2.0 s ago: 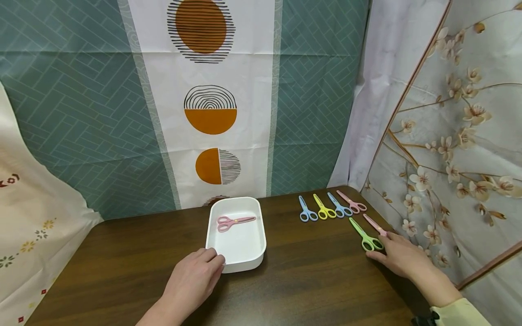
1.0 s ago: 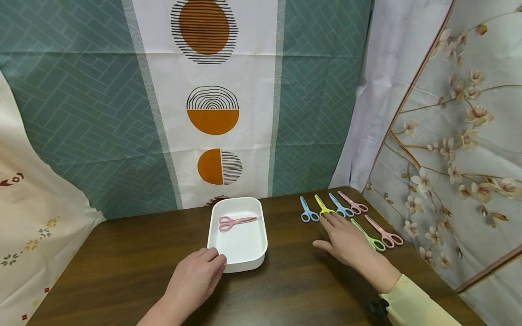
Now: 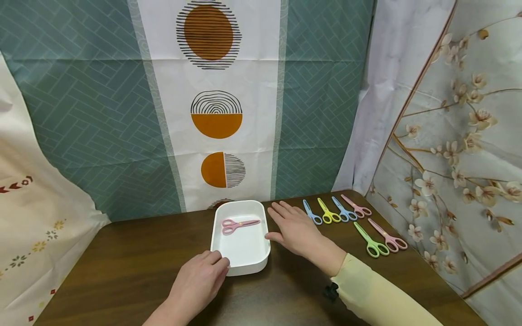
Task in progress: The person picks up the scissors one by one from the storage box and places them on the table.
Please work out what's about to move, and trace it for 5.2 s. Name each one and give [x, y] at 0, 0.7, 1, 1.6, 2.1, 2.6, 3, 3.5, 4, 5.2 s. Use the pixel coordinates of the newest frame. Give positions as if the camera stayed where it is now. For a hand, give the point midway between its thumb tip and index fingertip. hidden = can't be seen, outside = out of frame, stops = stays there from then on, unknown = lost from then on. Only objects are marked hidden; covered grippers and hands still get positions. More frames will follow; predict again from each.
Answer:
right hand: [265, 223] [244, 226] [239, 228] [233, 232] [228, 238] [227, 240] [226, 240] [227, 240] [226, 241] [227, 246]

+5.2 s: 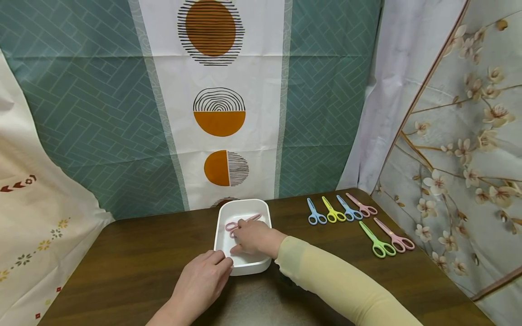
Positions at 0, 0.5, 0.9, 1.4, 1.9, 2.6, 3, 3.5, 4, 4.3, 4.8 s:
right hand: [231, 246] [235, 249] [241, 250] [243, 245] [241, 235] [245, 242] stops

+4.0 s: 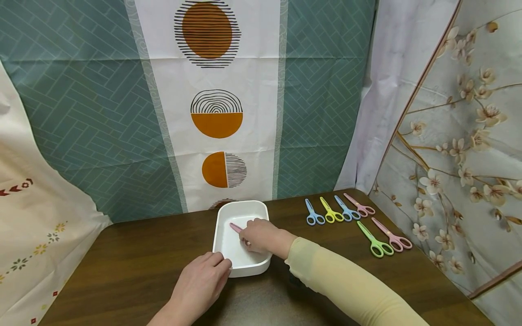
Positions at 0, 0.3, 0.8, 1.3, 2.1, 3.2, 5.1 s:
pink scissors: [245, 234] [245, 234] [244, 235] [243, 234] [249, 223] [279, 222] [330, 244]
right hand: [245, 245] [245, 246] [244, 246] [242, 244] [248, 238] [276, 235] [327, 257]

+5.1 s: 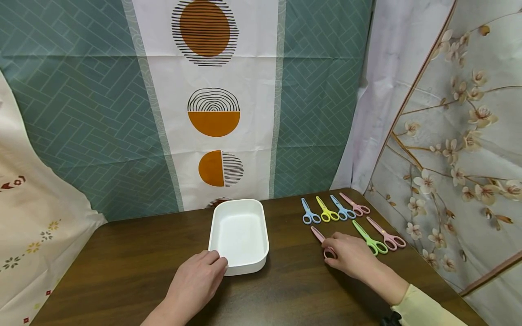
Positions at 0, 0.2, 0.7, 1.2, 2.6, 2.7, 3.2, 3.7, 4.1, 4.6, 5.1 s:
pink scissors: [325, 243] [327, 244] [328, 244] [329, 244] [341, 244] [343, 243] [348, 242] stops
right hand: [323, 255] [324, 256] [324, 256] [322, 257] [334, 260] [335, 259] [341, 257] stops

